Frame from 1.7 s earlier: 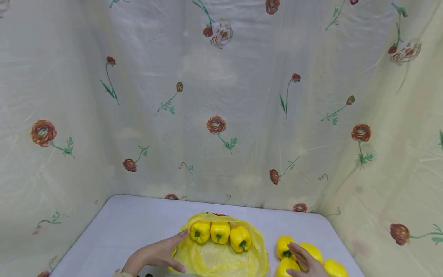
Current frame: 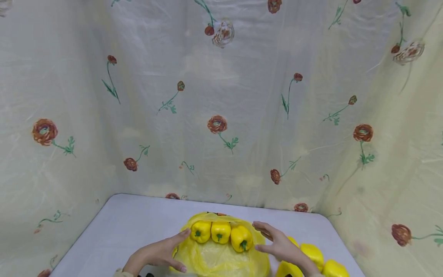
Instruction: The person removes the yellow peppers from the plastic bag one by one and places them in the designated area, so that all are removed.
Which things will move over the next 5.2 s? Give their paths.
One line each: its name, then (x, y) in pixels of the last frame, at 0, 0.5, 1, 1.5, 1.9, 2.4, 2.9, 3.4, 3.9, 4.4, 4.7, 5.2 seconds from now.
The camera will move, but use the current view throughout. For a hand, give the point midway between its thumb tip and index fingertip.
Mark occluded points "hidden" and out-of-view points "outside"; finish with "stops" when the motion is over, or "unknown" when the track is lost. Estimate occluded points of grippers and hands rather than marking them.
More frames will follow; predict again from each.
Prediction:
right hand: (256, 226) (250, 223) (245, 221) (243, 223) (242, 225) (243, 228) (241, 228) (240, 232) stops

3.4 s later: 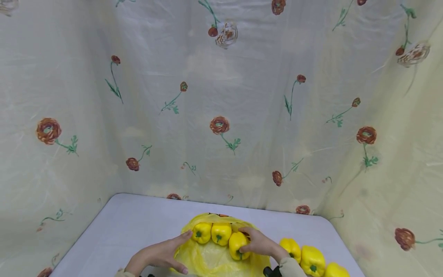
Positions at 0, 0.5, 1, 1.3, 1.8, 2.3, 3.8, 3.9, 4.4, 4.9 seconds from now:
yellow bell pepper: (239, 245) (239, 247) (239, 247) (239, 248) (239, 248) (239, 248) (249, 252) (250, 252) (260, 256) (283, 261)
right hand: (241, 233) (241, 234) (240, 235) (240, 235) (241, 235) (241, 235) (251, 240) (252, 240) (262, 242) (284, 248)

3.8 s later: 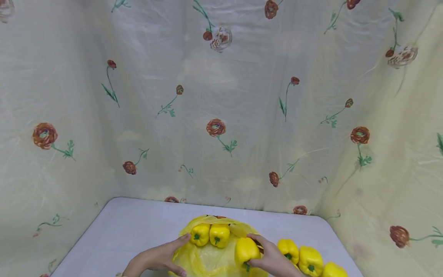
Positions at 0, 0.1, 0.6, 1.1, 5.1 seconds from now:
yellow bell pepper: (247, 252) (248, 253) (258, 256) (280, 261) (309, 275)
right hand: (249, 240) (250, 241) (260, 243) (281, 248) (311, 260)

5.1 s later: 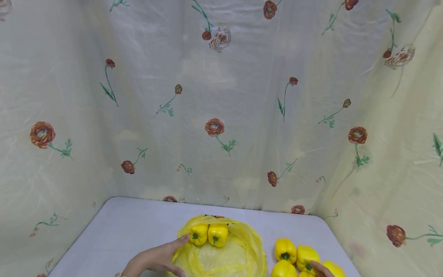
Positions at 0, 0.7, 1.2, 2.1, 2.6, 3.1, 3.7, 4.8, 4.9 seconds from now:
right hand: (308, 259) (283, 243) (260, 235) (235, 227) (231, 228) (228, 228) (227, 226) (223, 229) (222, 231)

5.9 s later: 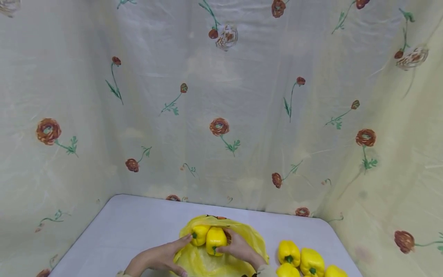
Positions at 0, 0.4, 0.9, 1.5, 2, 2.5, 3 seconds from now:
yellow bell pepper: (216, 241) (215, 240) (217, 243) (218, 247) (219, 250) (220, 254) (229, 259)
right hand: (223, 231) (222, 231) (223, 232) (224, 236) (225, 239) (226, 244) (234, 248)

